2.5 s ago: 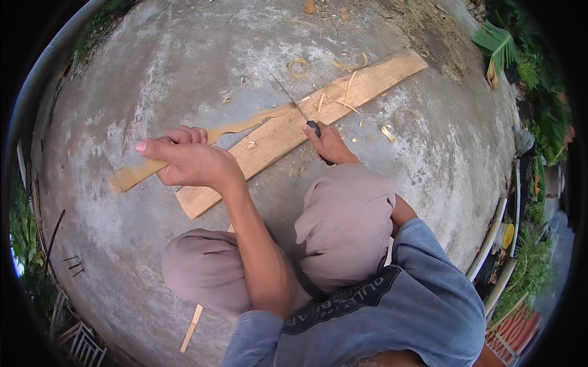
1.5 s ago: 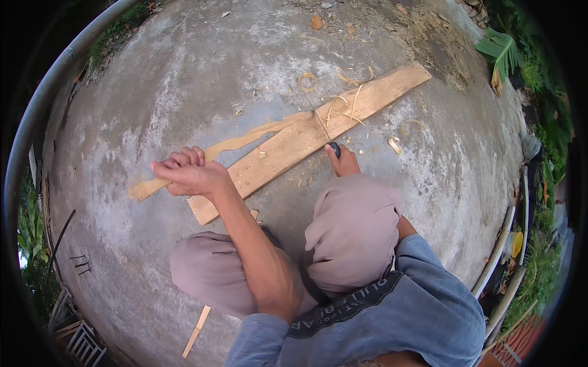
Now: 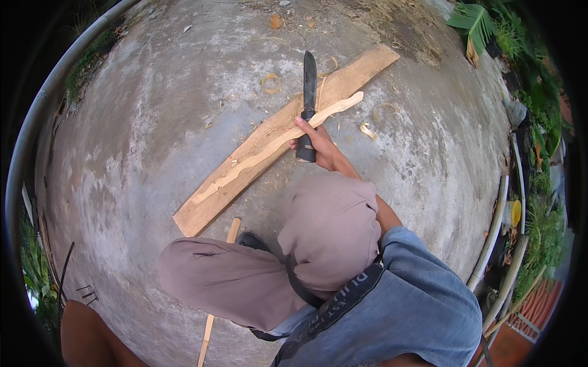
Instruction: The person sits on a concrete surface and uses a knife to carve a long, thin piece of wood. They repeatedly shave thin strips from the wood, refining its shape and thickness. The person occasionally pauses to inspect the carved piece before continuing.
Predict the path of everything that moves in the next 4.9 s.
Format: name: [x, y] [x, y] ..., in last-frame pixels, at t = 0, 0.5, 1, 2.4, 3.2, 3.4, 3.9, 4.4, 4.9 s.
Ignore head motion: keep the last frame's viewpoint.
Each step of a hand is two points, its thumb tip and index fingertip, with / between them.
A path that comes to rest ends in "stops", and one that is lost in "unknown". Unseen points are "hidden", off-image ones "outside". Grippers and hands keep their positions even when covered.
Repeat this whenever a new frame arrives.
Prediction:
wavy carved wooden stick: [271, 149] [279, 149] [251, 146] [227, 117] [225, 122] [223, 119] [217, 123] stops
black-handled knife: [309, 106] [304, 115] [305, 109] [231, 132] [230, 142] [245, 126] [244, 135] [253, 130] [268, 129]
right hand: [296, 119]/[293, 126] [294, 126]/[292, 134] [299, 111]/[291, 120] [245, 154]/[247, 155] [245, 160]/[251, 156] [248, 153]/[254, 157] [257, 153]/[263, 161] [260, 149]/[269, 158] [267, 148]/[274, 156]

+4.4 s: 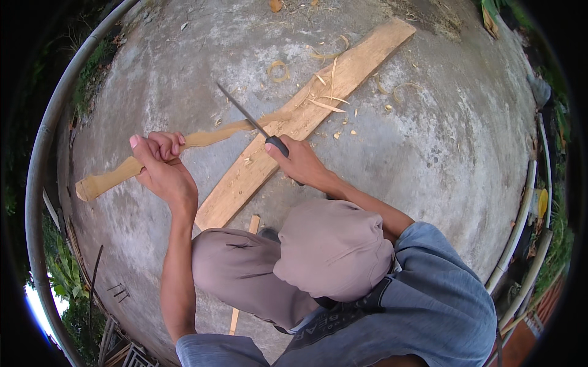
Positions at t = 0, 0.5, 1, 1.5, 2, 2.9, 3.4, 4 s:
wavy carved wooden stick: [204, 139] [204, 139] [201, 138] [203, 136] [200, 134] [198, 136] [180, 153] [181, 162]
black-handled knife: [259, 128] [277, 124] [273, 125] [283, 129] [279, 136] [303, 131] [295, 132] [227, 152]
left hand: [134, 134]/[156, 157] [137, 133]/[160, 157] [136, 136]/[159, 158] [136, 133]/[162, 147] [135, 134]/[158, 146] [134, 133]/[156, 133] [79, 170]/[100, 179] [97, 185]/[111, 210]
right hand: [268, 148]/[280, 155] [276, 145]/[286, 151] [284, 140]/[293, 152] [280, 148]/[288, 154] [285, 153]/[290, 161] [303, 144]/[308, 156] [293, 141]/[295, 157] [246, 172]/[259, 171]

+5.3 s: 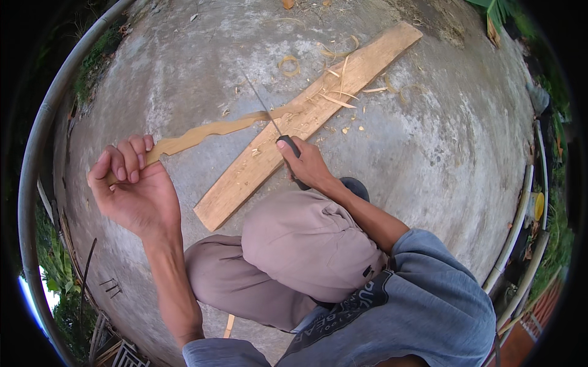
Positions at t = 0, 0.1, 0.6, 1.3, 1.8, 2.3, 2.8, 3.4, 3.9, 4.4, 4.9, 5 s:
black-handled knife: [275, 125] [259, 132] [284, 122] [291, 131] [303, 127] [291, 141] [313, 131] [289, 146] [298, 138] [295, 143] [314, 138] [313, 138]
right hand: [281, 143]/[287, 154] [269, 156]/[280, 156] [292, 137]/[296, 148] [297, 149]/[304, 155] [305, 144]/[312, 152] [299, 155]/[309, 159] [314, 147]/[318, 160] [298, 166]/[307, 164] [302, 160]/[312, 162] [300, 163]/[308, 169] [312, 153]/[318, 162] [316, 152]/[321, 162]

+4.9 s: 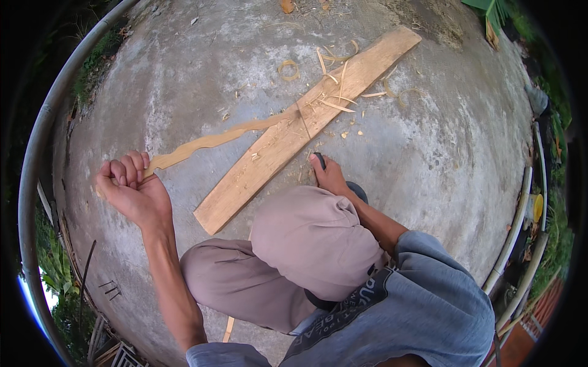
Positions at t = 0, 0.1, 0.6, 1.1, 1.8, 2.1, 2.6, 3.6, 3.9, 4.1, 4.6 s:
wavy carved wooden stick: [206, 141] [202, 145] [209, 116] [235, 112] [194, 88] [157, 128] [194, 115] [203, 121] stops
black-handled knife: [311, 142] [309, 143] [314, 138] [299, 71] [187, 81] [228, 72] [287, 109] [218, 132] [235, 131] [241, 120] [239, 121]
left hand: [108, 162]/[121, 186] [106, 167]/[119, 189] [94, 195]/[104, 193] [136, 159]/[145, 155] [173, 63]/[153, 57] [96, 110]/[100, 105] [160, 118]/[157, 108] [176, 125]/[172, 109] [175, 123]/[173, 107] [171, 126]/[169, 112] [176, 128]/[175, 116]
right hand: [309, 158]/[315, 166] [312, 156]/[318, 167] [316, 148]/[313, 164] [281, 71]/[278, 79] [186, 121]/[206, 97] [227, 102]/[251, 95] [286, 115]/[288, 133] [229, 151]/[245, 158] [247, 147]/[260, 159] [245, 135]/[259, 150] [243, 138]/[257, 149]

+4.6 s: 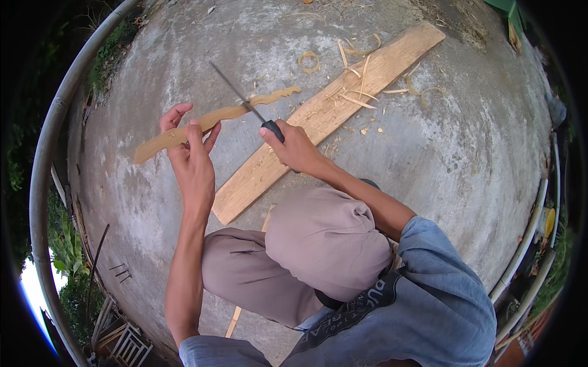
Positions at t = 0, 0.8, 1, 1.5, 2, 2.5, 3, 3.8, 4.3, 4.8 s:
wavy carved wooden stick: [221, 114] [217, 114] [215, 114] [214, 116] [214, 114] [214, 115] [214, 117] [210, 114] [223, 112] [234, 112]
black-handled knife: [257, 115] [248, 119] [261, 106] [254, 117] [253, 122] [249, 116] [271, 115] [290, 112] [322, 123] [315, 119]
left hand: [191, 123]/[190, 110] [186, 125]/[183, 110] [185, 125]/[183, 111] [179, 124]/[177, 114] [181, 121]/[178, 111] [179, 124]/[172, 114] [180, 121]/[175, 114] [175, 120]/[171, 113] [174, 116]/[172, 104] [171, 119]/[169, 109]
right hand: [261, 132]/[275, 143] [258, 133]/[272, 141] [264, 121]/[275, 136] [259, 133]/[272, 147] [260, 142]/[272, 149] [253, 132]/[264, 146] [267, 132]/[282, 141] [292, 121]/[299, 139] [324, 139]/[327, 152] [318, 137]/[326, 146]

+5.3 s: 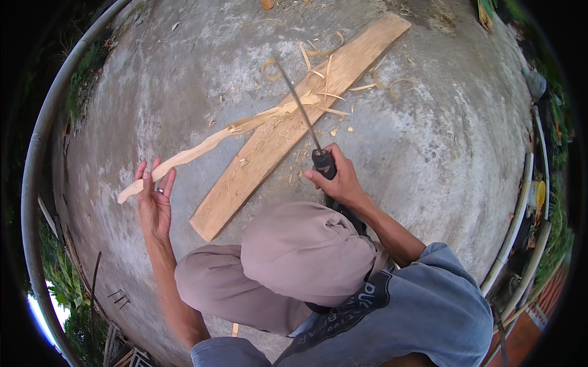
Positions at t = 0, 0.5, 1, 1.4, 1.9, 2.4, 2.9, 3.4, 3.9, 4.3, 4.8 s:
wavy carved wooden stick: [216, 139] [267, 176] [271, 175] [270, 174] [269, 174] [268, 174] [268, 172] [279, 176] stops
black-handled knife: [311, 132] [300, 129] [292, 124] [288, 128] [289, 126] [289, 124] [297, 132] stops
left hand: [144, 174]/[146, 162] [225, 232]/[224, 225] [231, 230]/[233, 223] [231, 230]/[233, 223] [230, 229]/[232, 222] [229, 229]/[232, 222] [233, 228]/[228, 231] [252, 227]/[254, 234] [255, 225]/[259, 237] [254, 225]/[257, 237] [252, 224]/[253, 236]
right hand: [306, 170]/[316, 164] [308, 151]/[318, 152] [298, 150]/[310, 148] [296, 150]/[310, 148] [293, 147]/[307, 146] [293, 148]/[307, 145] [303, 151]/[317, 152] [306, 154]/[320, 150] stops

